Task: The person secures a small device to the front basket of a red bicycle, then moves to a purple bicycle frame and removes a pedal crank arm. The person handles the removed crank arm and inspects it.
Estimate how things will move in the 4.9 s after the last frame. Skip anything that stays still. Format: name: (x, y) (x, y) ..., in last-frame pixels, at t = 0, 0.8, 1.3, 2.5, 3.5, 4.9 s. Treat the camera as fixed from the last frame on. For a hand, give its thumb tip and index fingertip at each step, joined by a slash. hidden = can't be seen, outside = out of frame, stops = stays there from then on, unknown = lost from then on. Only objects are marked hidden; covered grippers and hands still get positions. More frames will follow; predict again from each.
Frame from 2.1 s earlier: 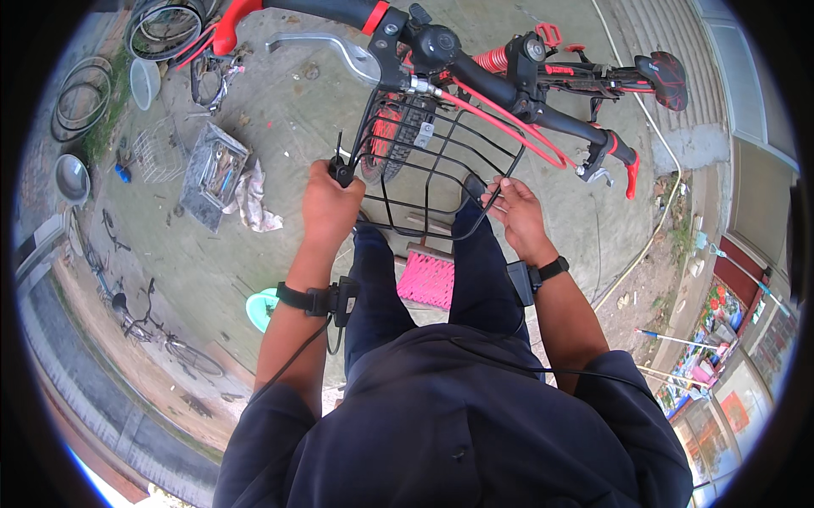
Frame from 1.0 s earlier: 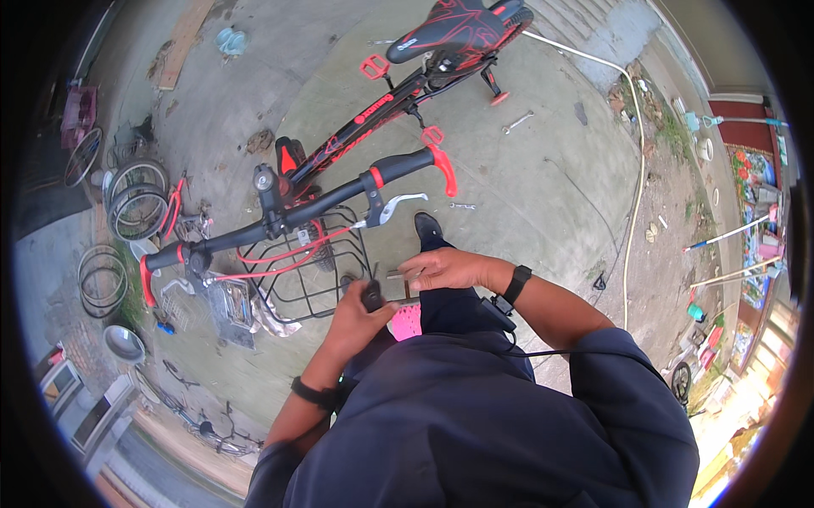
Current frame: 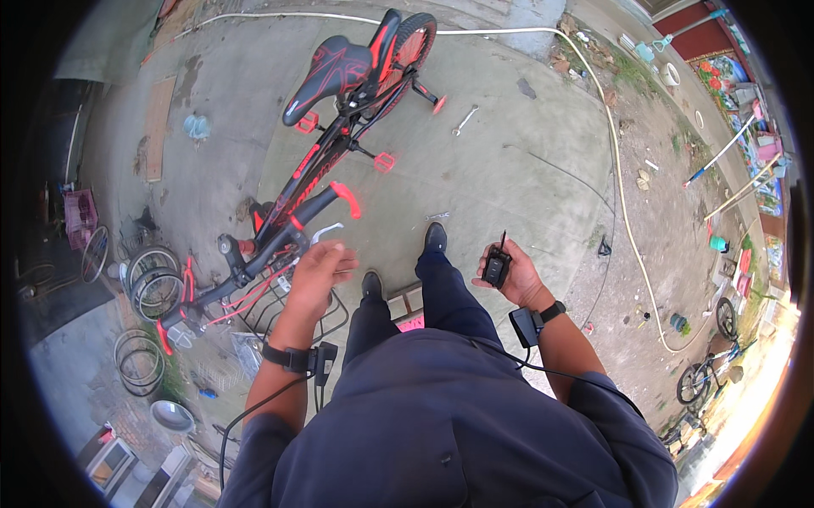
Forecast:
small black device with strap: (496, 267) (550, 206) (506, 73) (337, 66) (311, 116) (292, 117)
red and black child's bicycle with basket: (315, 163) (315, 163) (315, 163) (308, 177) (311, 182) (299, 200)
left hand: (339, 247)/(344, 246) (309, 217)/(337, 232) (328, 233)/(349, 242) (363, 190)/(357, 215) (355, 192)/(362, 213) (340, 272)/(338, 278)
right hand: (510, 233)/(488, 253) (551, 180)/(546, 188) (507, 40)/(490, 63) (305, 65)/(320, 86) (319, 117)/(308, 122) (299, 120)/(288, 119)

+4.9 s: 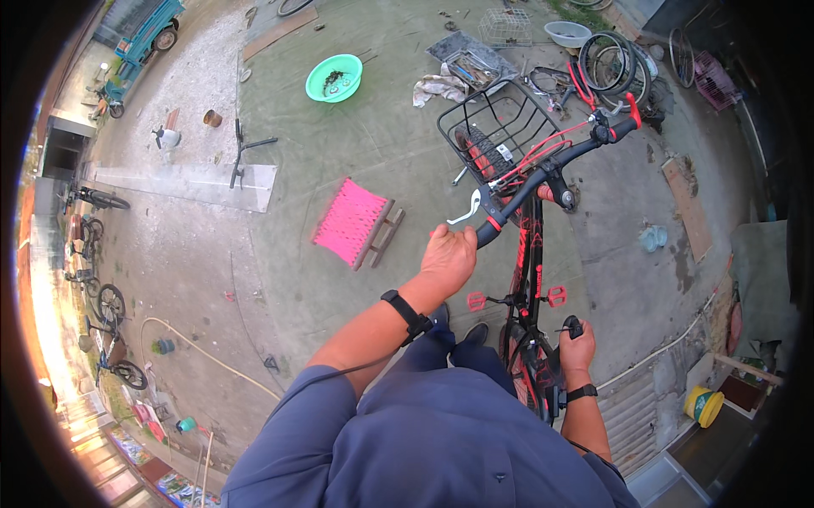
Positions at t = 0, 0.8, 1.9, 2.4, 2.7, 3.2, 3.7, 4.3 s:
small black device with strap: (574, 328) (576, 286) (571, 377) (593, 337) (610, 246) (543, 119) (450, 79) (346, 77)
red and black child's bicycle with basket: (529, 260) (527, 229) (523, 237) (516, 217) (489, 172) (413, 119) (342, 109) (280, 121)
left hand: (465, 248)/(463, 241) (462, 210)/(457, 207) (467, 219)/(455, 204) (440, 211)/(426, 200) (401, 197)/(383, 182) (325, 138)/(308, 137) (252, 122)/(243, 125) (198, 147)/(188, 148)
right hand: (567, 329)/(576, 324) (569, 287)/(577, 281) (586, 362)/(575, 357) (601, 316)/(593, 316) (606, 235)/(604, 233) (533, 104)/(533, 108) (434, 84)/(444, 68) (332, 86)/(345, 70)

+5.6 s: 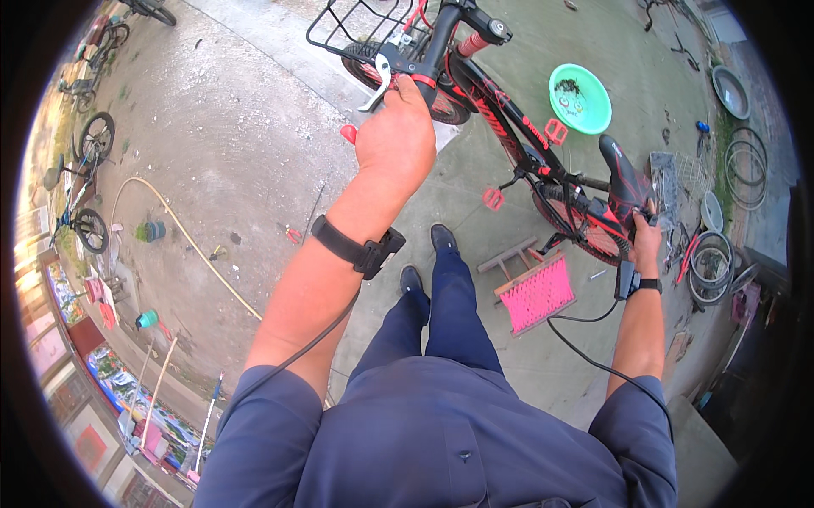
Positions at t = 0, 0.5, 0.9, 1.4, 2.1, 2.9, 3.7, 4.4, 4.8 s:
small black device with strap: (645, 217) (627, 197) (617, 169) (550, 125) (391, 87) (240, 36) (162, 27) (123, 35) (106, 50)
red and black child's bicycle with basket: (504, 117) (511, 98) (481, 85) (292, 57) (171, 60) (118, 50) (91, 54) hidden hidden
left hand: (409, 120)/(394, 84) (363, 107)/(346, 70) (374, 119)/(348, 91) (232, 116)/(221, 94) (138, 130)/(133, 114) (105, 93)/(103, 87) (85, 79)/(84, 73) (70, 80)/(69, 74) (67, 88)/(66, 80)
right hand: (635, 213)/(646, 198) (614, 190)/(627, 177) (604, 165)/(616, 149) (531, 121)/(550, 102) (371, 93)/(394, 66) (231, 42)/(249, 19) (158, 32)/(170, 15) (119, 41)/(129, 27) (103, 55)/(111, 44)

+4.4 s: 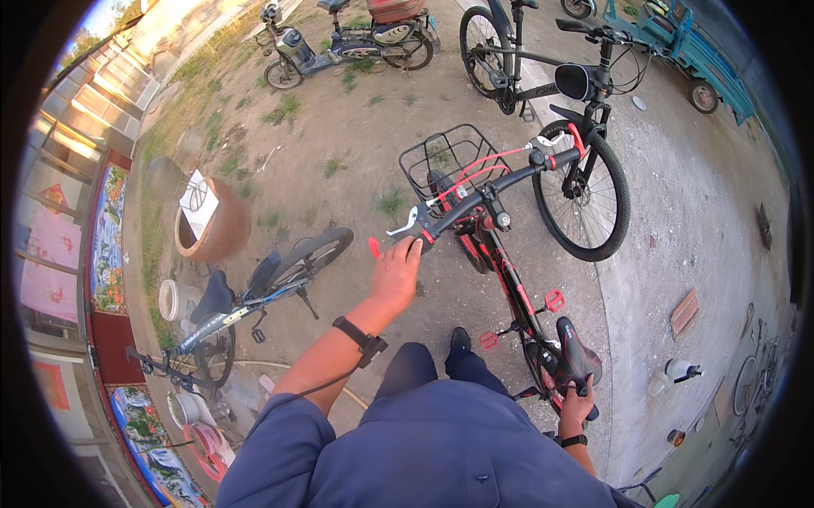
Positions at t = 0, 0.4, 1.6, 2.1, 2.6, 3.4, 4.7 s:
small black device with strap: (581, 387) (536, 347) (491, 463) (456, 465) (460, 487) outside hidden
red and black child's bicycle with basket: (518, 295) (458, 213) (419, 173) (409, 171) (461, 216) hidden hidden
left hand: (413, 264)/(417, 239) (351, 200)/(357, 174) (422, 217)/(437, 187) (441, 210)/(454, 185) (521, 294)/(539, 272) (634, 395)/(643, 380) unknown
right hand: (570, 384)/(589, 374) (523, 343)/(541, 333) (486, 456)/(499, 457) (456, 456)/(464, 459) (460, 478)/(463, 481) outside unknown

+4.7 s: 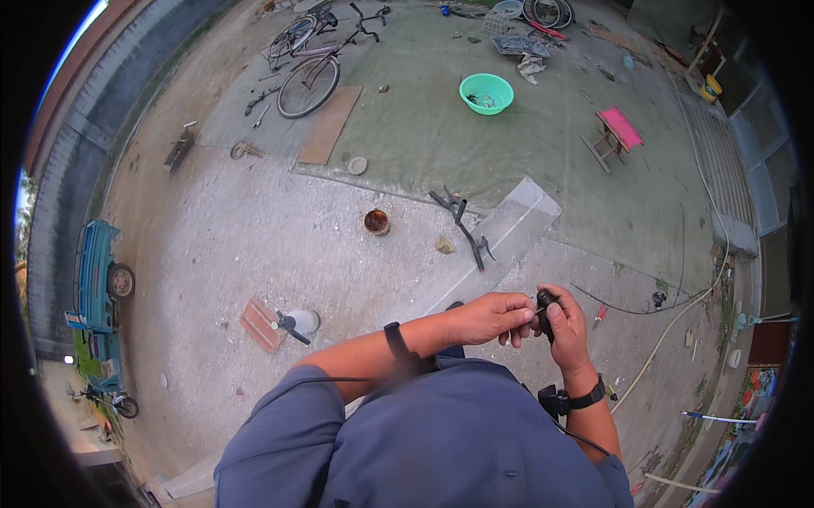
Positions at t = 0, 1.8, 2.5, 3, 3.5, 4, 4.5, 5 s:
small black device with strap: (547, 312) (656, 223) (648, 229) (636, 190) (630, 132) stops
left hand: (530, 311)/(531, 327) (617, 163)/(609, 167) (611, 198)/(604, 202) (608, 195)/(603, 200) (610, 190)/(606, 195) (625, 79)/(612, 81) (572, 32)/(561, 37) (511, 126)/(500, 135)
right hand: (550, 305)/(541, 290) (664, 207)/(656, 211) (651, 222)/(647, 225) (642, 181)/(639, 181) (644, 157)/(644, 160) (639, 87)/(626, 91) (574, 36)/(562, 35) (626, 146)/(619, 150)

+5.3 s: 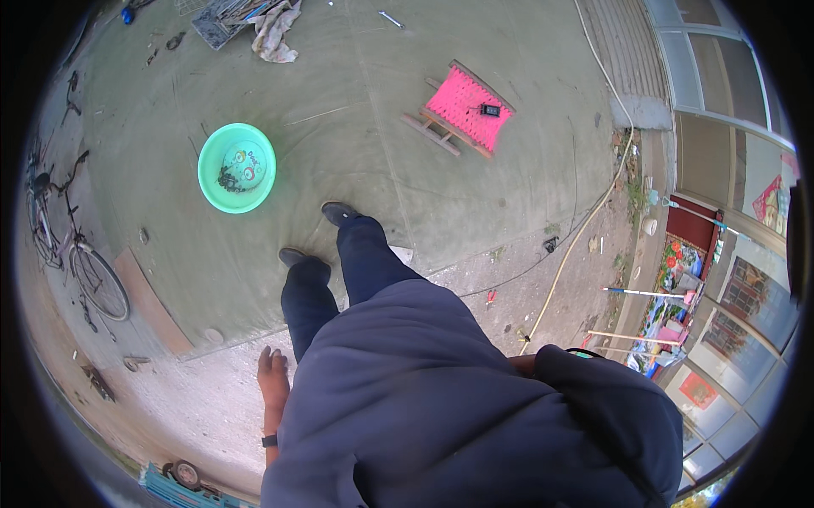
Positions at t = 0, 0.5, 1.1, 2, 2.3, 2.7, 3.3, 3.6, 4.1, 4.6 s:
left hand: (276, 354)/(269, 346) (217, 341)/(212, 332) (213, 364)/(211, 358) (160, 372)/(165, 370) (135, 355)/(141, 354) (102, 339)/(111, 340) (90, 337)/(97, 338) stops
right hand: (462, 382)/(451, 369) (394, 277)/(410, 245) (315, 233)/(316, 193) (134, 220)/(137, 187) (121, 203)/(130, 173) (78, 167)/(88, 144) (66, 195)/(76, 173) (58, 215)/(65, 193) (55, 226)/(62, 202) (54, 227)/(61, 203)

